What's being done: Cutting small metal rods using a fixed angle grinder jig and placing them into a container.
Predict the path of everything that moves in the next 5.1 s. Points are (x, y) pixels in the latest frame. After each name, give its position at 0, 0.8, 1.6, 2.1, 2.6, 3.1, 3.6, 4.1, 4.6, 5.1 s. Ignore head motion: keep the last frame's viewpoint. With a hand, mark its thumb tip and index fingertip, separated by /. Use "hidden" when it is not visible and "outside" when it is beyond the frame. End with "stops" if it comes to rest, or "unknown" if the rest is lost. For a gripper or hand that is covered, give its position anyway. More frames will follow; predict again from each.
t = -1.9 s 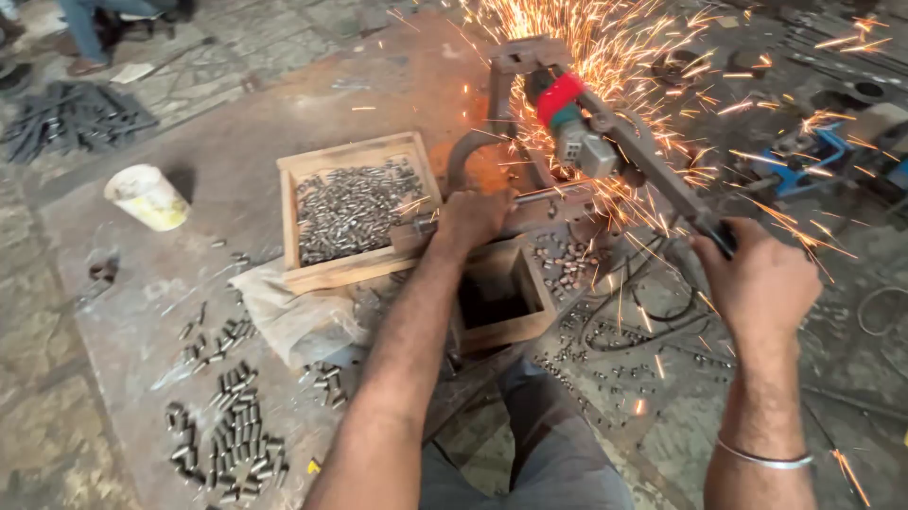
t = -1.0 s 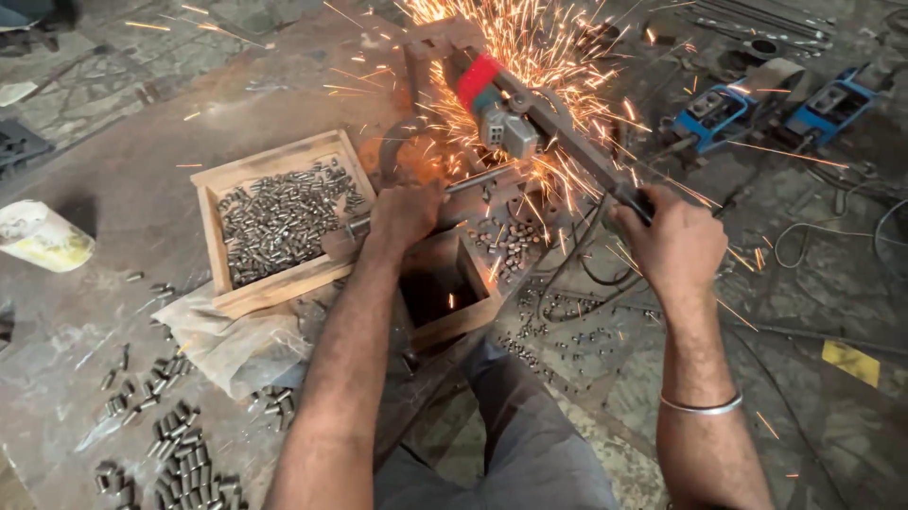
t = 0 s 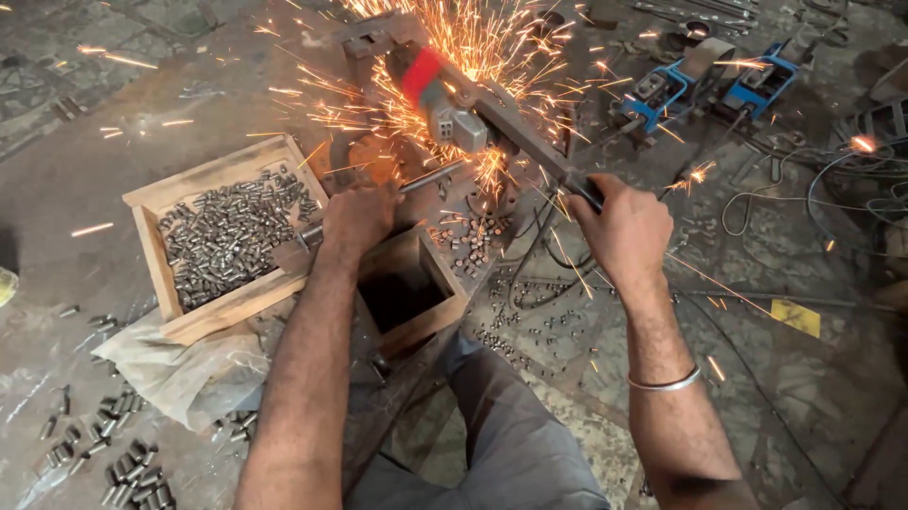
angle grinder with red tape and lever arm: (457, 106) (456, 105) (456, 105) (464, 99) (464, 99) (456, 101) (454, 101) (449, 98) (471, 96) (472, 93)
long steel rod: (387, 195) (389, 195) (388, 196) (398, 194) (400, 198) (271, 280) (125, 282) (326, 292) (471, 245) (483, 237)
left hand: (401, 199)/(387, 194) (400, 196)/(388, 193) (404, 196)/(392, 189) (402, 199)/(388, 198) (388, 211)/(375, 204) (260, 300)/(247, 292) (123, 276)/(124, 274) (303, 324)/(311, 335) (473, 262)/(476, 275) (489, 248)/(488, 252)
right hand: (565, 200)/(591, 182) (568, 201)/(590, 185) (570, 202)/(590, 186) (580, 166)/(618, 155) (587, 135)/(634, 129) (593, 137)/(639, 128) (609, 139)/(631, 135) (585, 130)/(632, 124) (588, 132)/(634, 128) (587, 135)/(627, 135)

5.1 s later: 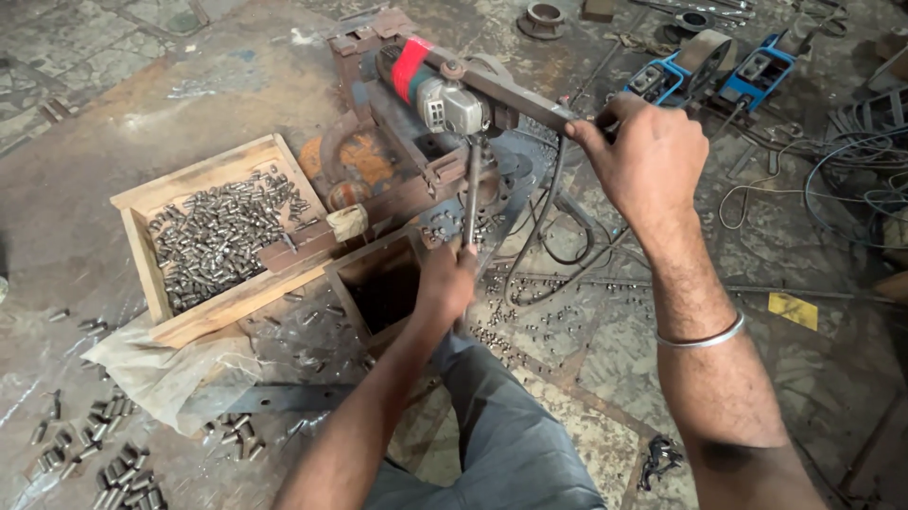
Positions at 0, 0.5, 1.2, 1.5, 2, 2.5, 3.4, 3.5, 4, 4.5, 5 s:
angle grinder with red tape and lever arm: (451, 89) (436, 95) (424, 106) (424, 99) (429, 102) (435, 97) (425, 98) stops
long steel rod: (468, 234) (360, 299) (309, 283) (314, 284) (311, 292) (311, 292) (311, 292) (311, 292) (312, 286) (312, 285) (312, 274)
left hand: (475, 245)/(475, 249) (373, 356)/(370, 330) (334, 315)/(325, 304) (336, 315)/(327, 299) (376, 284)/(363, 264) (401, 311)/(402, 310) (295, 213)/(302, 209) (264, 194)/(266, 192) (264, 182)/(256, 187) (261, 209)/(264, 191) (338, 320)/(337, 312)
right hand: (567, 129)/(607, 128) (563, 137)/(603, 132) (558, 141)/(602, 138) (572, 146)/(602, 133) (564, 145)/(605, 139) (564, 141)/(603, 133) (550, 143)/(598, 135) (555, 139)/(602, 137) (556, 139)/(603, 139) (556, 143)/(605, 139) (563, 140)/(602, 129)

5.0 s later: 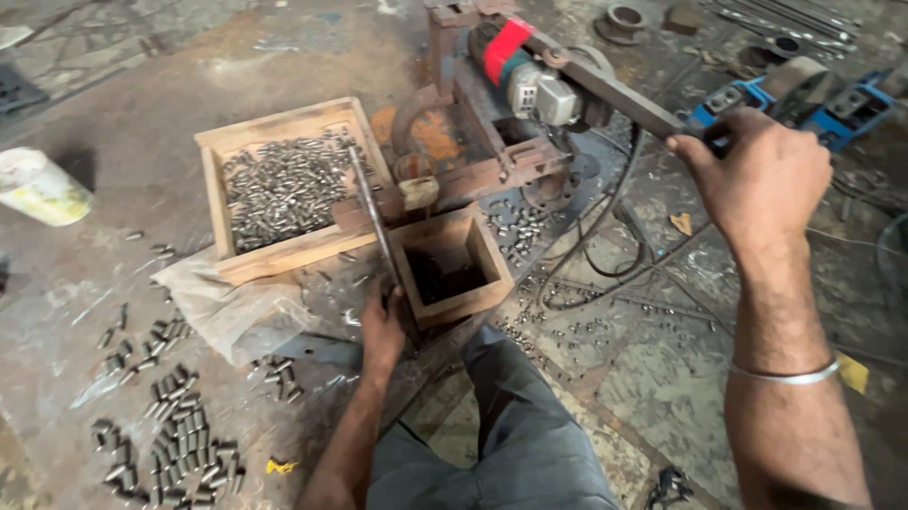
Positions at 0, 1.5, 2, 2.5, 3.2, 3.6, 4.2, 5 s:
long steel rod: (383, 238) (474, 171) stops
left hand: (400, 287)/(399, 280) (444, 179)/(452, 166) (464, 174)/(472, 167) (475, 175)/(454, 175) (472, 175)/(459, 166) (478, 172)/(456, 167) (475, 174)/(456, 171) (472, 178)/(456, 178)
right hand: (679, 148)/(724, 142) (689, 140)/(738, 138) (667, 179)/(711, 172) (660, 191)/(701, 182) (658, 192)/(693, 180) (657, 191)/(689, 180) (492, 245)/(507, 229) (451, 261)/(469, 235)

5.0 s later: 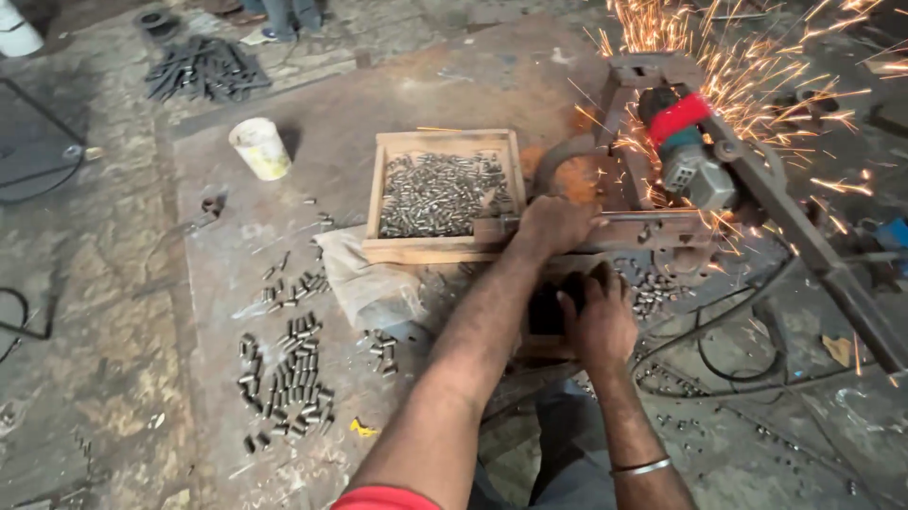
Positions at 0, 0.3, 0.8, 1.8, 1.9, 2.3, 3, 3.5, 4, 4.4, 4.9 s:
long steel rod: (610, 215) (611, 217) (614, 216) (612, 216) (607, 215) (589, 213) (619, 214) (615, 211) (602, 211) (596, 206) (591, 208)
left hand: (603, 223)/(585, 218) (606, 223)/(596, 204) (607, 223)/(598, 203) (601, 222)/(589, 213) (600, 225)/(582, 222) (602, 221)/(585, 207) (618, 222)/(600, 212) (613, 218)/(598, 207) (604, 218)/(589, 208) (601, 214)/(577, 208) (605, 214)/(584, 203)
right hand: (560, 297)/(584, 277) (559, 298)/(587, 282) (559, 296)/(586, 280) (559, 295)/(581, 280) (565, 298)/(586, 281) (769, 317)/(804, 311) (848, 318)/(854, 321) (838, 311)/(848, 313) (819, 304)/(858, 307) (802, 289)/(846, 288) (797, 287)/(837, 278)

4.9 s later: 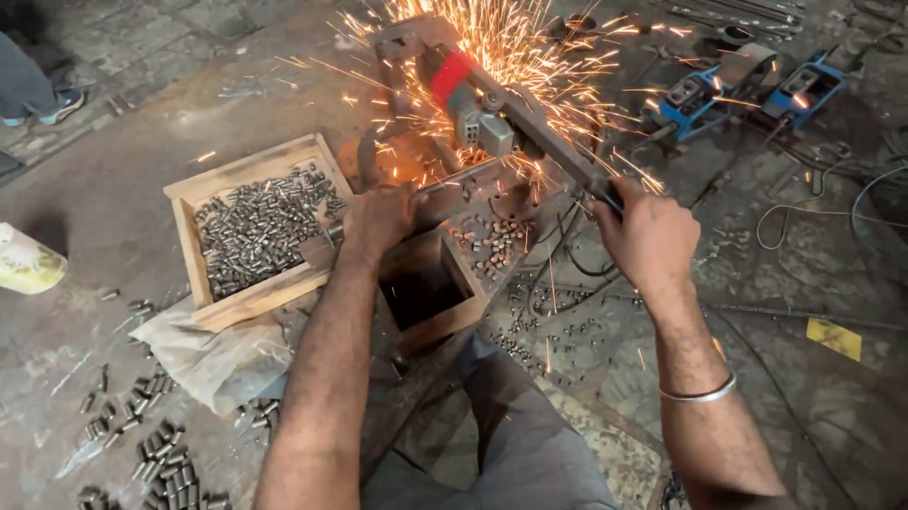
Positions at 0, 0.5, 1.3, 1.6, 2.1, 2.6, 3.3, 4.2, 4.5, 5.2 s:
angle grinder with red tape and lever arm: (482, 113) (483, 112) (497, 87) (500, 93) (498, 98) (510, 92) (503, 90) (502, 90) (504, 92) (492, 98)
long steel rod: (413, 195) (413, 195) (423, 191) (414, 197) (213, 262) (192, 241) (396, 296) (504, 237) (516, 267) (327, 283)
left hand: (426, 197)/(407, 192) (427, 198)/(411, 194) (408, 205)/(398, 193) (381, 221)/(369, 210) (197, 278)/(195, 281) (179, 250)/(177, 249) (375, 350)/(384, 340) (512, 245)/(515, 251) (517, 281)/(520, 290) (349, 324)/(346, 316)
right hand: (589, 206)/(612, 187) (590, 205)/(612, 186) (622, 119)/(671, 106) (621, 123)/(668, 116) (646, 135)/(674, 125) (655, 128)/(682, 120) (627, 131)/(679, 112) (624, 128)/(668, 120) (623, 133)/(665, 124) (636, 147)/(663, 131)

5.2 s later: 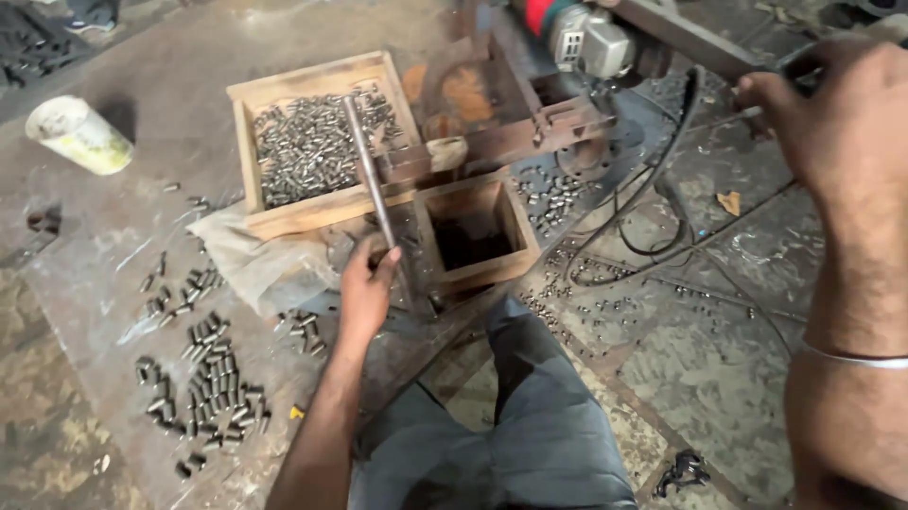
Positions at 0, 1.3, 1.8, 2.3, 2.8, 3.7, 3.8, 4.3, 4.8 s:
angle grinder with red tape and lever arm: (592, 25) (597, 22) (598, 34) (589, 34) (586, 35) (586, 33) (588, 30) (590, 21) (619, 6)
long steel rod: (379, 205) (413, 211) (413, 211) (413, 211) (415, 215) (414, 213) (414, 210) (397, 187) (485, 151)
left hand: (396, 250)/(394, 242) (484, 225)/(484, 218) (469, 238)/(470, 236) (484, 210)/(480, 200) (391, 87)/(378, 95) (390, 97)/(391, 100) (367, 100)/(359, 80) (411, 240)/(411, 224) (444, 173)/(441, 159)
right hand: (758, 101)/(796, 85) (737, 95)/(798, 81) (733, 118)/(794, 109) (724, 119)/(782, 106) (723, 116)/(781, 107) (721, 120)/(781, 108) (722, 116)/(781, 109) (730, 116)/(796, 100) (757, 92)/(823, 69)

